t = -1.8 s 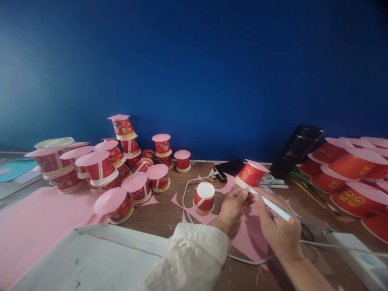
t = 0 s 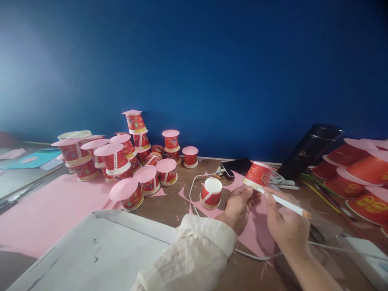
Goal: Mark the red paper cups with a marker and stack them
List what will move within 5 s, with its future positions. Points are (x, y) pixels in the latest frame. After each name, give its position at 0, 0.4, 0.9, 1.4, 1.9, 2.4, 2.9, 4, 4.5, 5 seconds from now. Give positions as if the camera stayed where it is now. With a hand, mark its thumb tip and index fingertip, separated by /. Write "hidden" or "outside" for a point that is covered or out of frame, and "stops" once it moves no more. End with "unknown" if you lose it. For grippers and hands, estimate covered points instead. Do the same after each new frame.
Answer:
white marker with orange end: (285, 203) (291, 202) (297, 208) (296, 207) (291, 204) (297, 204) (296, 203) (292, 203) (301, 206) (285, 203)
left hand: (257, 185)/(256, 188) (255, 185)/(255, 189) (251, 183)/(253, 188) (251, 183)/(253, 187) (249, 183)/(253, 187) (247, 184)/(251, 186) (244, 185)/(250, 186) (243, 185)/(248, 186) (243, 184)/(248, 185) (245, 185)/(250, 187)
right hand: (269, 195)/(265, 189) (272, 194)/(268, 189) (274, 196)/(270, 190) (272, 196)/(270, 191) (271, 195)/(270, 191) (275, 194)/(274, 190) (275, 194)/(274, 191) (272, 194)/(269, 190) (279, 195)/(277, 189) (267, 195)/(265, 189)

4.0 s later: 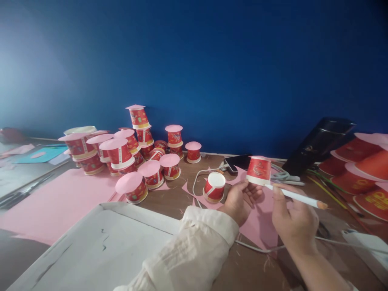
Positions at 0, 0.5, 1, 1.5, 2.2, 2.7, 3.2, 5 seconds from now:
red paper cup with pink disc: (259, 171) (260, 171) (259, 170) (261, 171) (267, 172) (264, 172) (265, 172) (264, 168)
white marker with orange end: (297, 196) (306, 199) (290, 196) (285, 197) (290, 197) (292, 196) (290, 196) hidden
left hand: (247, 179)/(251, 180) (246, 179)/(251, 180) (248, 179)/(254, 181) (257, 176)/(256, 183) (264, 185)/(265, 190) (262, 184)/(265, 190) (265, 184)/(265, 192) (262, 181)/(265, 181)
right hand: (276, 188)/(273, 184) (284, 188)/(281, 183) (271, 189)/(269, 183) (269, 189)/(266, 183) (270, 189)/(267, 183) stops

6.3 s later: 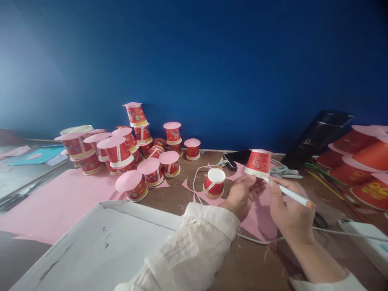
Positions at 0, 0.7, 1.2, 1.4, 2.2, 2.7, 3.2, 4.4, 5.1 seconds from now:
red paper cup with pink disc: (259, 163) (260, 164) (273, 167) (274, 167) (261, 160) (258, 160) stops
white marker with orange end: (289, 192) (300, 196) (306, 195) (308, 195) (303, 190) (287, 194) (284, 192) (299, 194) (288, 191)
left hand: (259, 174)/(260, 176) (254, 173)/(258, 173) (253, 175)/(261, 176) (253, 175)/(260, 176) (253, 171)/(258, 173) stops
right hand: (272, 182)/(270, 178) (284, 181)/(280, 175) unknown

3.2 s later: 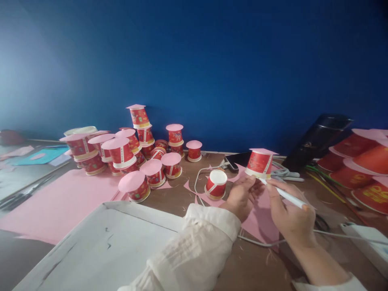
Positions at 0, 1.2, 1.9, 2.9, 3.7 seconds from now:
white marker with orange end: (286, 195) (301, 196) (290, 194) (293, 194) (292, 197)
right hand: (270, 187)/(269, 181) (283, 185)/(281, 177) (273, 185)/(270, 180) (277, 185)/(273, 179) (273, 184)/(271, 180)

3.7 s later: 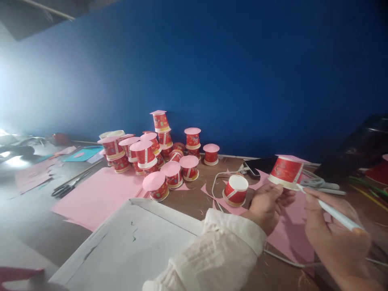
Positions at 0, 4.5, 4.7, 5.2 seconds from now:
red paper cup with pink disc: (287, 171) (208, 137) stops
white marker with orange end: (333, 213) (329, 204) (329, 206) (326, 205)
left hand: (286, 182)/(284, 187) (204, 149)/(204, 149) (203, 148)/(203, 148) (205, 150)/(206, 151)
right hand: (307, 196)/(303, 190) (308, 196)/(302, 196) stops

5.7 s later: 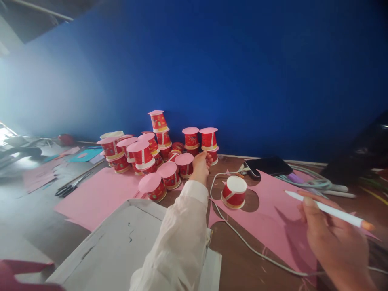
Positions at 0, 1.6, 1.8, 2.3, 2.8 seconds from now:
white marker with orange end: (330, 210) (320, 204) (325, 206) (324, 205) (321, 205)
left hand: (205, 151)/(206, 152) (142, 138)/(138, 135) (149, 150)/(132, 139) (150, 151)/(136, 137) (151, 151)/(142, 134)
right hand: (307, 201)/(304, 202) (303, 201)/(298, 204) (306, 203)/(299, 204) (302, 201)/(296, 203) (302, 201)/(295, 204)

